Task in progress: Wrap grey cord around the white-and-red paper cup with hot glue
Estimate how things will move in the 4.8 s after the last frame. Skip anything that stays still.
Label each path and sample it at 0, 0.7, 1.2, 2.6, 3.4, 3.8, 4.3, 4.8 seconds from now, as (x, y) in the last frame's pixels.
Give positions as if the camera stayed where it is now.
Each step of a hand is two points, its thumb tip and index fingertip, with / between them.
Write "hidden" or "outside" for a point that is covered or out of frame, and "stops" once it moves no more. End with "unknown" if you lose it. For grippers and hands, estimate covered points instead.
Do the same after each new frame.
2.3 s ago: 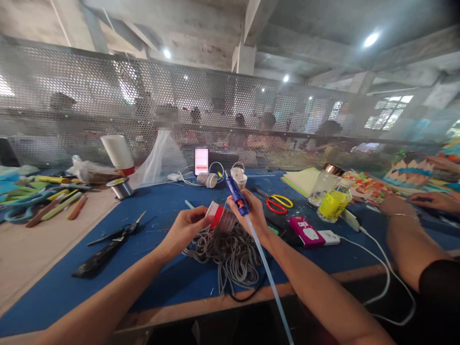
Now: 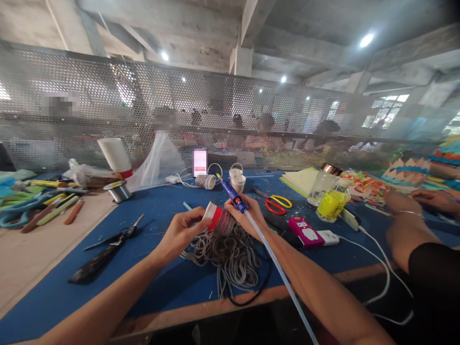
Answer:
white-and-red paper cup: (217, 219) (218, 224) (215, 209) (200, 195) (194, 194) stops
blue hot glue gun: (234, 196) (232, 198) (239, 190) (230, 195) (219, 206) stops
left hand: (213, 222)/(213, 227) (212, 223)/(213, 229) (207, 214)/(208, 217) (196, 203)/(198, 200) (192, 200)/(194, 197) stops
right hand: (228, 206)/(229, 207) (227, 209)/(227, 212) (232, 198)/(228, 200) (225, 208)/(228, 206) (216, 220)/(217, 218) (216, 219)/(223, 224) (216, 219)/(227, 225) (217, 219)/(226, 226)

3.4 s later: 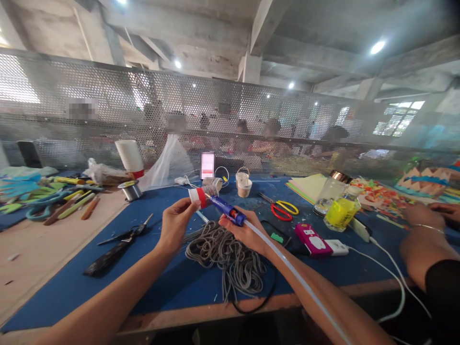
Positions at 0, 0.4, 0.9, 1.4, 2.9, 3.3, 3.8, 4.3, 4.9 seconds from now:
right hand: (224, 222)/(224, 221) (223, 222)/(229, 227) (224, 221)/(233, 228) (224, 221)/(233, 229) (224, 220)/(234, 228) (224, 220)/(233, 228) (225, 219)/(232, 228) stops

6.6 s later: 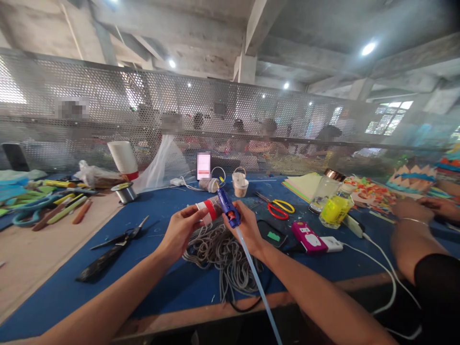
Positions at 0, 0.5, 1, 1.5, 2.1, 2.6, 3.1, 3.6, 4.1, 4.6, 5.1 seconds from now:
white-and-red paper cup: (209, 209) (208, 206) (212, 209) (220, 218) stops
blue hot glue gun: (228, 206) (230, 200) (235, 196) (240, 196) (242, 193) (243, 193) (242, 194) (241, 194) stops
left hand: (208, 210)/(210, 209) (204, 207)/(206, 206) (210, 212)/(212, 208) (217, 222)/(219, 220) (215, 221)/(219, 216) (217, 224)/(222, 221) (217, 224)/(221, 224) (217, 224)/(221, 223) (217, 223)/(220, 223) (216, 224)/(219, 225) (216, 224)/(218, 226)
right hand: (229, 219)/(231, 216) (226, 215)/(231, 212) (231, 208)/(232, 207) stops

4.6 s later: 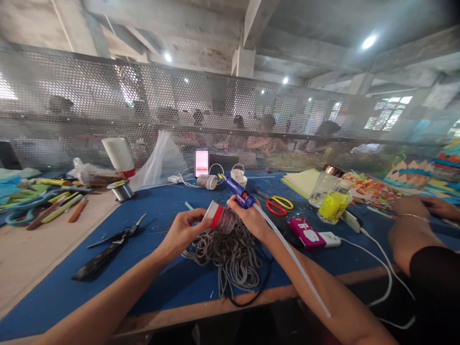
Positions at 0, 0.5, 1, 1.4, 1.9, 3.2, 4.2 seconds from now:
white-and-red paper cup: (219, 218) (220, 218) (220, 220) (220, 223) (219, 213) (212, 212) (198, 196)
blue hot glue gun: (239, 192) (237, 193) (235, 194) (233, 196) (238, 191) (231, 196) (235, 193)
left hand: (214, 221)/(217, 222) (213, 221)/(216, 223) (214, 222)/(218, 222) (215, 224)/(218, 225) (213, 218)/(216, 216) (207, 210)/(211, 211) (194, 201)/(197, 196)
right hand: (230, 201)/(230, 204) (229, 202)/(229, 205) (228, 204)/(228, 206) (227, 208)/(228, 211) (232, 199)/(230, 201) (223, 209)/(226, 202) (228, 203)/(229, 204)

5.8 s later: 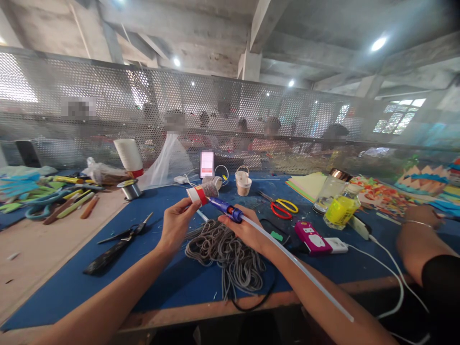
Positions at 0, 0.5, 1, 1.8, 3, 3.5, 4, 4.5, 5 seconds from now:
white-and-red paper cup: (202, 194) (202, 193) (202, 193) (202, 194) (202, 197) (202, 198) (214, 203) (218, 207) (220, 212)
blue hot glue gun: (226, 209) (227, 209) (227, 208) (228, 209) (229, 207) (229, 206) (236, 198) (242, 195) (242, 194)
left hand: (202, 202)/(204, 196) (202, 202)/(204, 196) (202, 202)/(205, 196) (203, 202)/(205, 197) (205, 205)/(208, 200) (205, 205)/(208, 200) (211, 209)/(214, 203) (214, 212)/(217, 208) (215, 215)/(220, 210)
right hand: (223, 219)/(231, 223) (224, 218)/(232, 223) (224, 218)/(232, 223) (225, 217)/(233, 223) (225, 216)/(233, 223) (226, 215)/(233, 222) (227, 213)/(235, 211) (233, 205)/(236, 202) (235, 204)/(235, 205)

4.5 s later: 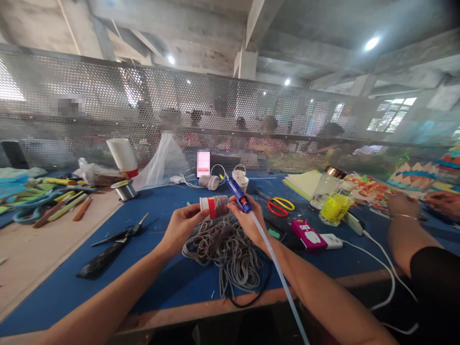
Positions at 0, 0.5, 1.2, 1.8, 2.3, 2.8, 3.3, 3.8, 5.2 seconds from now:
white-and-red paper cup: (214, 206) (216, 211) (216, 215) (222, 223) stops
left hand: (210, 211)/(214, 208) (212, 215)/(217, 209) (211, 215)/(216, 212) (217, 222)/(221, 221) (218, 224)/(222, 223) (218, 225)/(223, 223) (218, 225)/(223, 223) (217, 224)/(221, 221) (214, 224)/(220, 218)

